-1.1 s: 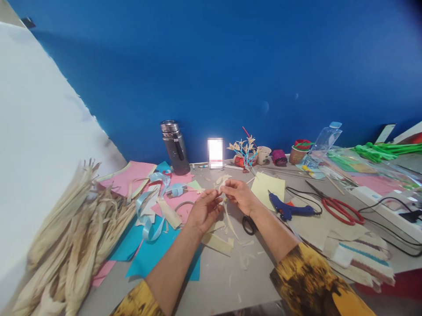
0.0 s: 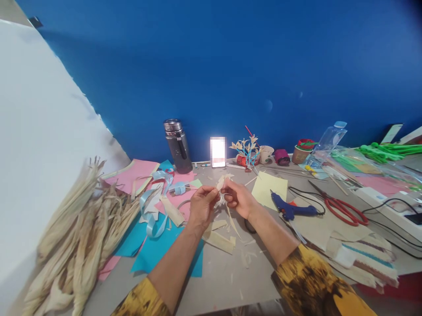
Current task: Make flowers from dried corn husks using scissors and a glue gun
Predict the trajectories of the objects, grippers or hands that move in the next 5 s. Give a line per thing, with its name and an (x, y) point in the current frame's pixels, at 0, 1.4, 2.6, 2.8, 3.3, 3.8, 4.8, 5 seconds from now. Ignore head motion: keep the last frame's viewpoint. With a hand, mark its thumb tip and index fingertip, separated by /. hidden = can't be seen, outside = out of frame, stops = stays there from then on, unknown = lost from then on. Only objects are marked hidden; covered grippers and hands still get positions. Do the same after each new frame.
small corn husk flower: (221, 187) (246, 171) (220, 191) (220, 188) (224, 181) stops
left hand: (219, 190)/(214, 191) (233, 185)/(234, 187) (216, 192)/(214, 193) (217, 185)/(217, 187) (226, 185)/(221, 188) stops
right hand: (224, 179)/(223, 188) (244, 167)/(249, 175) (221, 193)/(222, 197) (221, 189)/(224, 195) (225, 183)/(228, 188) (226, 180)/(227, 185) (223, 184)/(227, 187) (224, 184)/(228, 187)

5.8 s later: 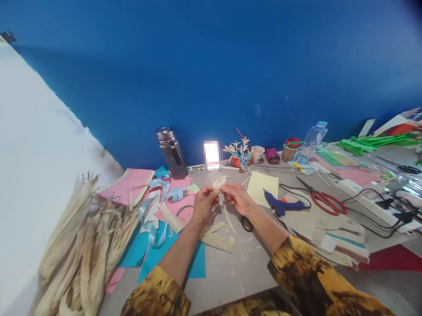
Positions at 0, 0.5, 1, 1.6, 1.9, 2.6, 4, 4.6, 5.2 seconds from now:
small corn husk flower: (218, 184) (220, 184) (220, 184) (219, 185) (220, 185) (226, 181) (220, 184) (225, 186) (233, 192)
blue hot glue gun: (281, 205) (281, 205) (281, 205) (281, 205) (281, 205) (281, 205) (276, 203) (283, 204) (268, 213)
left hand: (219, 190)/(218, 193) (221, 191)/(218, 192) (220, 190)/(219, 192) (220, 191)/(217, 193) (221, 191)/(218, 195) (207, 187)/(206, 189) (224, 193)/(220, 195) (227, 196)/(222, 199) (233, 200)/(228, 203)
right hand: (222, 188)/(224, 191) (222, 188)/(226, 192) (221, 188)/(226, 193) (222, 189)/(223, 191) (221, 189)/(224, 193) (226, 184)/(231, 188) (273, 196)/(266, 192) (292, 209)/(281, 199) (269, 225)/(262, 216)

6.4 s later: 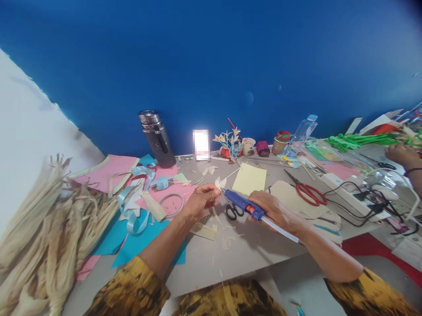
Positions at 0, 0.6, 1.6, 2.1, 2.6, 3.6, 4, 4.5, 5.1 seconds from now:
blue hot glue gun: (246, 205) (246, 206) (250, 207) (265, 192) (264, 193) (268, 194) stops
left hand: (221, 192)/(216, 194) (222, 192)/(217, 195) (222, 193)/(217, 194) (218, 190)/(214, 190) (218, 188)/(215, 190) (221, 188)/(219, 192) (216, 186)/(216, 188) (218, 186)/(214, 187) (215, 186)/(210, 187)
right hand: (249, 213)/(249, 212) (249, 214)/(249, 214) (253, 213)/(253, 215) (271, 199)/(270, 194) (272, 200)/(266, 191) (219, 187)/(224, 191) (219, 187)/(221, 191) (219, 192)/(220, 190) (224, 188)/(223, 183)

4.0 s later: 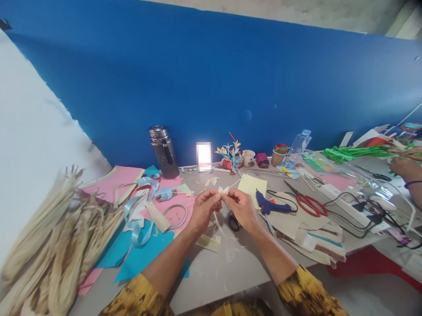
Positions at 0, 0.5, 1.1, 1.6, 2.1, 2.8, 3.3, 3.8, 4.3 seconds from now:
small corn husk flower: (224, 191) (223, 193) (219, 191) (211, 187) (213, 186) (226, 194) (225, 195) (223, 190) (222, 193)
left hand: (220, 196)/(220, 198) (222, 196)/(218, 197) (220, 196)/(215, 197) (213, 192)/(210, 194) (218, 195)/(212, 196) (226, 201)/(222, 192) (226, 202)/(223, 205) stops
right hand: (223, 197)/(225, 201) (223, 202)/(224, 200) (228, 198)/(227, 193) (251, 212)/(254, 217) (339, 264)/(341, 278) (229, 198)/(228, 185) (227, 194)/(226, 185) (225, 195)/(225, 183) (224, 196)/(223, 188)

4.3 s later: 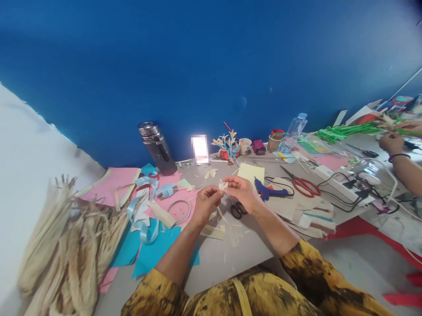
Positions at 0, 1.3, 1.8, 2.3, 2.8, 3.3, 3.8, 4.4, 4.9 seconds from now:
small corn husk flower: (222, 186) (210, 180) (212, 182) (212, 182) (210, 181) (219, 183) (228, 186) (231, 191) (247, 196)
black-handled scissors: (236, 208) (233, 203) (225, 206) (225, 207) (240, 205) (241, 208) stops
left hand: (224, 192)/(222, 196) (215, 187)/(209, 188) (217, 189)/(211, 193) (219, 189)/(212, 193) (216, 188)/(211, 189) (221, 190)/(217, 190) (226, 193)/(218, 185) (231, 196)/(228, 197) (217, 190)/(217, 191)
right hand: (225, 190)/(223, 181) (232, 210)/(231, 216) (220, 212)/(227, 219) (219, 213)/(228, 220) (238, 214)/(244, 211) (244, 217)/(249, 213) (235, 200)/(234, 196) (231, 194)/(231, 199) (248, 197)/(250, 201)

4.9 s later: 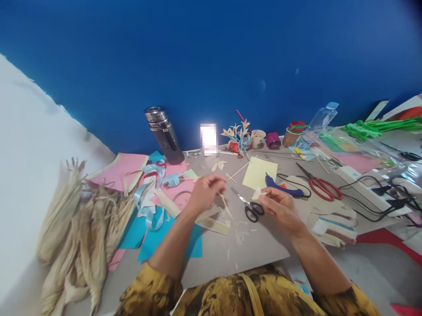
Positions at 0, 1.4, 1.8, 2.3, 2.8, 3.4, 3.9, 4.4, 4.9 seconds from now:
small corn husk flower: (257, 194) (251, 228) (249, 217) (265, 192) (247, 211) (249, 213) (250, 214) (249, 213) (238, 188)
thin corn husk strip: hidden hidden hidden hidden (209, 172) (209, 172) (209, 172) (204, 170) (223, 182)
left hand: (225, 185)/(225, 185) (179, 209)/(178, 221) (206, 212)/(207, 220) (207, 209)/(206, 216) (191, 190)/(187, 207) (205, 180)/(208, 183) (202, 176)/(202, 181) (198, 176)/(200, 178) (223, 188)/(218, 188)
right hand: (259, 196)/(259, 199) (255, 228)/(257, 235) (254, 216)/(251, 222) (269, 189)/(268, 198) (254, 212)/(252, 218) (255, 215)/(254, 219) (256, 215)/(254, 219) (255, 215)/(253, 219) (244, 188)/(241, 194)

